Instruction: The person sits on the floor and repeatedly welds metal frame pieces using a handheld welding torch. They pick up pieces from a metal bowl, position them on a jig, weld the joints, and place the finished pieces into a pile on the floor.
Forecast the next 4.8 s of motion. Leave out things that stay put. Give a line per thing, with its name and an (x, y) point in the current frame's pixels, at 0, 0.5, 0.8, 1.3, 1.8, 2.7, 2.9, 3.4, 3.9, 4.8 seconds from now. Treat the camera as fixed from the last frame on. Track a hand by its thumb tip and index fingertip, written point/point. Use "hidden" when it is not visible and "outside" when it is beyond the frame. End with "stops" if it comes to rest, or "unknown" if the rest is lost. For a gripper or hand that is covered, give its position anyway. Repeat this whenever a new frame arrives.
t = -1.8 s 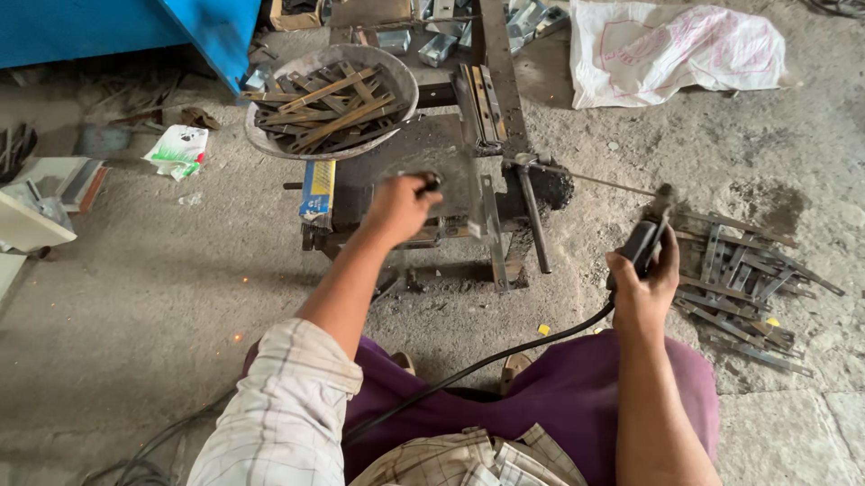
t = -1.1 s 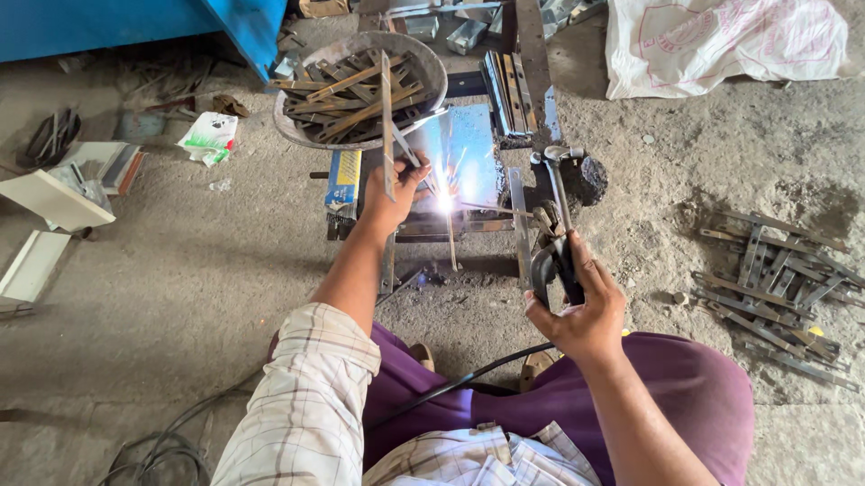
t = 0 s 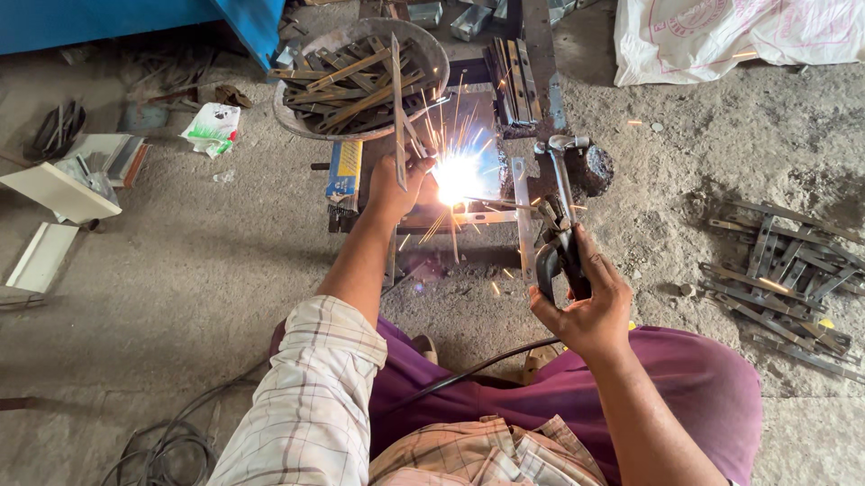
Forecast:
black welding torch (electrode holder): (560, 251) (557, 251) (578, 250) (644, 239) (570, 253) (563, 254) (562, 253) (560, 252) (564, 252) (734, 465)
H-shaped metal frame piece: (420, 149) (424, 149) (423, 146) (417, 167) (411, 156) (427, 151) (428, 151) (428, 151) (427, 151) (786, 210)
left hand: (432, 163)/(427, 159) (435, 162)/(434, 154) (430, 160)/(428, 153) (411, 173)/(429, 164) (429, 178)/(423, 182) (441, 178)/(444, 173) (442, 176)/(443, 171) (445, 172)/(445, 172) (442, 175)/(442, 171) (743, 228)/(783, 204)
right hand: (537, 287)/(582, 224) (534, 289)/(578, 225) (549, 273)/(601, 223) (596, 258)/(665, 218) (544, 285)/(592, 225) (538, 288)/(582, 225) (539, 288)/(583, 226) (534, 288)/(579, 225) (544, 280)/(595, 225) (737, 472)/(694, 464)

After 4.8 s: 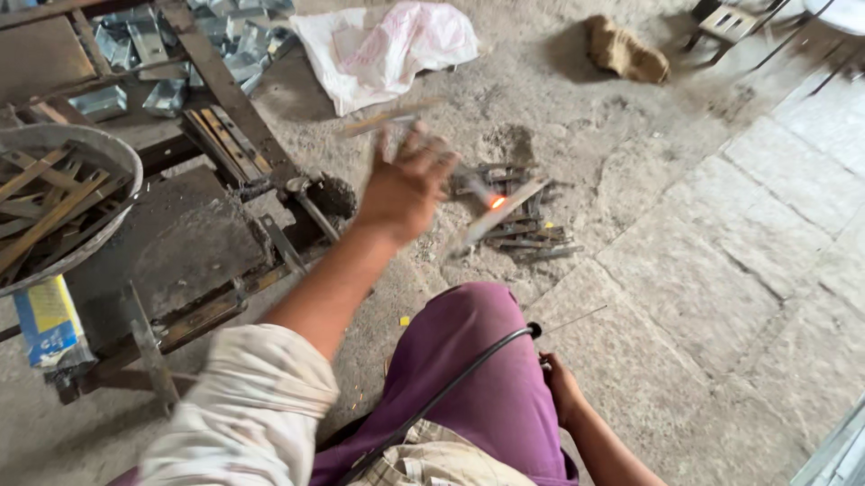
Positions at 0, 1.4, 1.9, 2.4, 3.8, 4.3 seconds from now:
black welding torch (electrode holder): (541, 351) hidden hidden hidden (543, 318) (543, 318)
rusty flat metal strip: hidden (49, 258) (67, 236) (224, 306) (158, 344) (157, 342)
dark gray flat metal strip: hidden hidden (59, 228) (278, 304) (319, 250) (322, 248)
left hand: (437, 193)/(449, 165) (350, 371)/(355, 343) (337, 355)/(341, 323) (267, 306)/(288, 299) (180, 369)/(151, 350) (175, 359)/(144, 356)
right hand: (545, 354)/(523, 368) (99, 233)/(75, 202) (125, 203)/(119, 185) (310, 319)/(316, 325) (333, 293)/(324, 276) (337, 282)/(327, 265)

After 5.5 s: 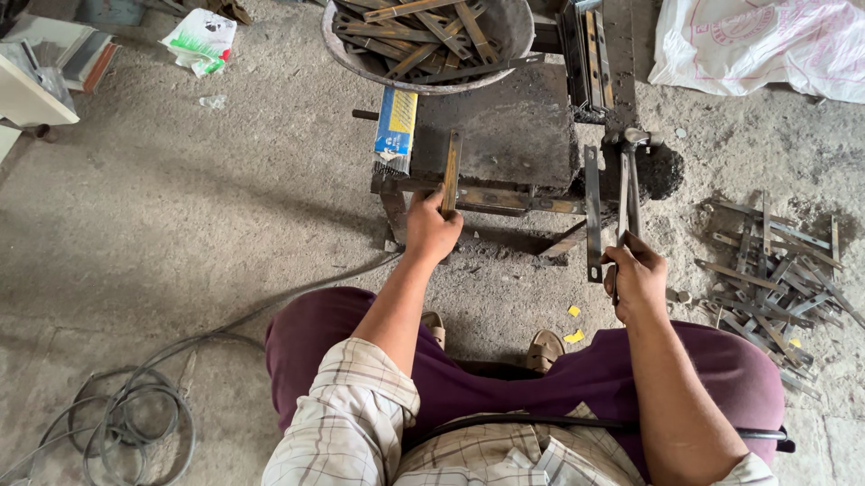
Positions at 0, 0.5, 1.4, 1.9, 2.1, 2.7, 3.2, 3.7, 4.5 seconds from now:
dark gray flat metal strip: (623, 216) (627, 213) (601, 214) (587, 202) (586, 201) (587, 197) (589, 196) (588, 204) (585, 205)
left hand: (454, 215)/(440, 186) (452, 211)/(441, 182) (446, 200)/(424, 178) (433, 201)/(416, 183) (434, 203)/(417, 185) (430, 194)/(412, 181) (421, 193)/(405, 180) (414, 182)/(398, 168) (445, 178)/(433, 159)
right hand: (611, 251)/(621, 234) (613, 249)/(622, 230) (593, 237)/(604, 218) (577, 231)/(594, 210) (576, 230)/(593, 209) (578, 226)/(593, 206) (580, 226)/(594, 206) (594, 225)/(613, 221) (575, 270)/(583, 272)

